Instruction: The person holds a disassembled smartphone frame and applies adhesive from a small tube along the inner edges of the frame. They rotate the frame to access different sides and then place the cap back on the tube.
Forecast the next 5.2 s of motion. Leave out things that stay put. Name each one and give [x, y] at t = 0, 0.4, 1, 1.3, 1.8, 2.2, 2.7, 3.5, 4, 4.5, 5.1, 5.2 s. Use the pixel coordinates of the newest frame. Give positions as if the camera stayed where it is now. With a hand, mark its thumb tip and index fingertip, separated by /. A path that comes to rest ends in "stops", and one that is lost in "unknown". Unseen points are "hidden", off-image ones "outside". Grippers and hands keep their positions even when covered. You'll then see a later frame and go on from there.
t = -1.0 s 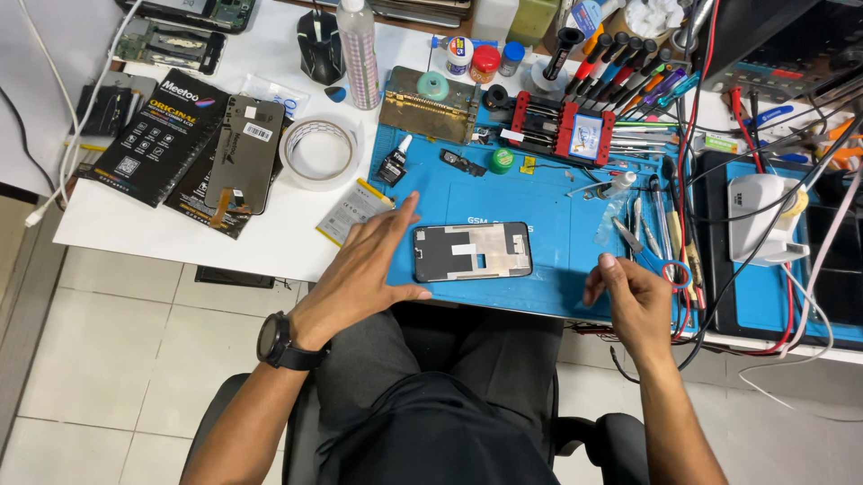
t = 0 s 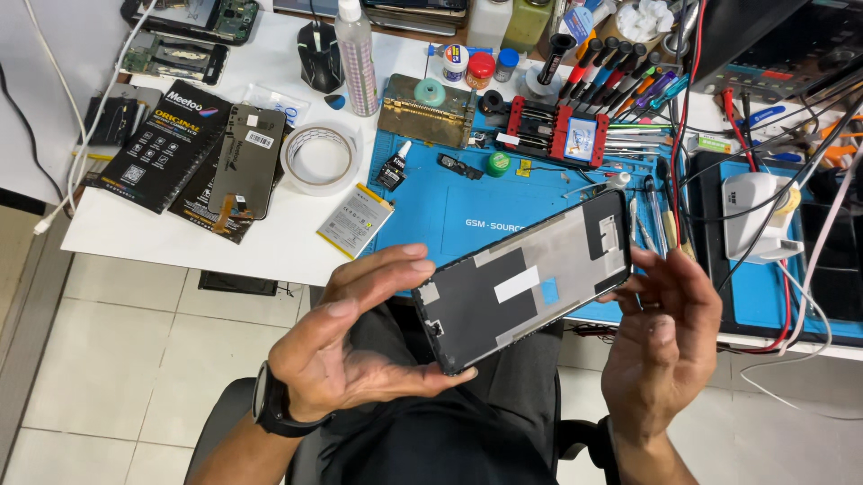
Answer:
black and silver smartphone frame: [523, 280] [523, 265] [521, 233] [524, 229] [524, 235] [529, 239] [540, 256] [544, 286] [528, 295] [517, 298] [502, 299] [506, 299]
left hand: [467, 377]/[350, 304] [457, 406]/[397, 310] [456, 393]/[385, 385] [398, 402]/[398, 375] [383, 423]/[384, 376] [436, 405]/[399, 350] [424, 422]/[400, 345] [411, 412]/[391, 359] [409, 417]/[380, 351] [432, 461]/[347, 420] [477, 432]/[362, 346] [477, 436]/[361, 345]
right hand: [661, 328]/[681, 267] [583, 451]/[577, 428] [496, 448]/[520, 420] [482, 444]/[503, 414] [542, 452]/[537, 426] [568, 477]/[550, 435] [562, 480]/[557, 433] [550, 463]/[519, 447] [585, 459]/[583, 431] [566, 444]/[564, 423] [567, 432]/[576, 421] [560, 440]/[557, 427]

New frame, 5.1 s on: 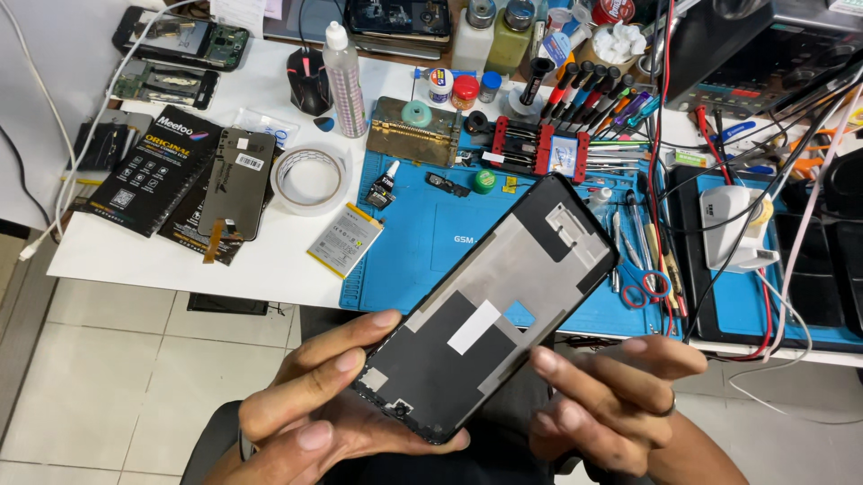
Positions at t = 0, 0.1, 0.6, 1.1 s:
left hand: [466, 442]/[351, 358] [467, 446]/[349, 356] [464, 448]/[356, 352] [465, 458]/[334, 402]
right hand: [554, 438]/[562, 427] [547, 447]/[544, 433] [563, 428]/[591, 428] [568, 406]/[594, 398]

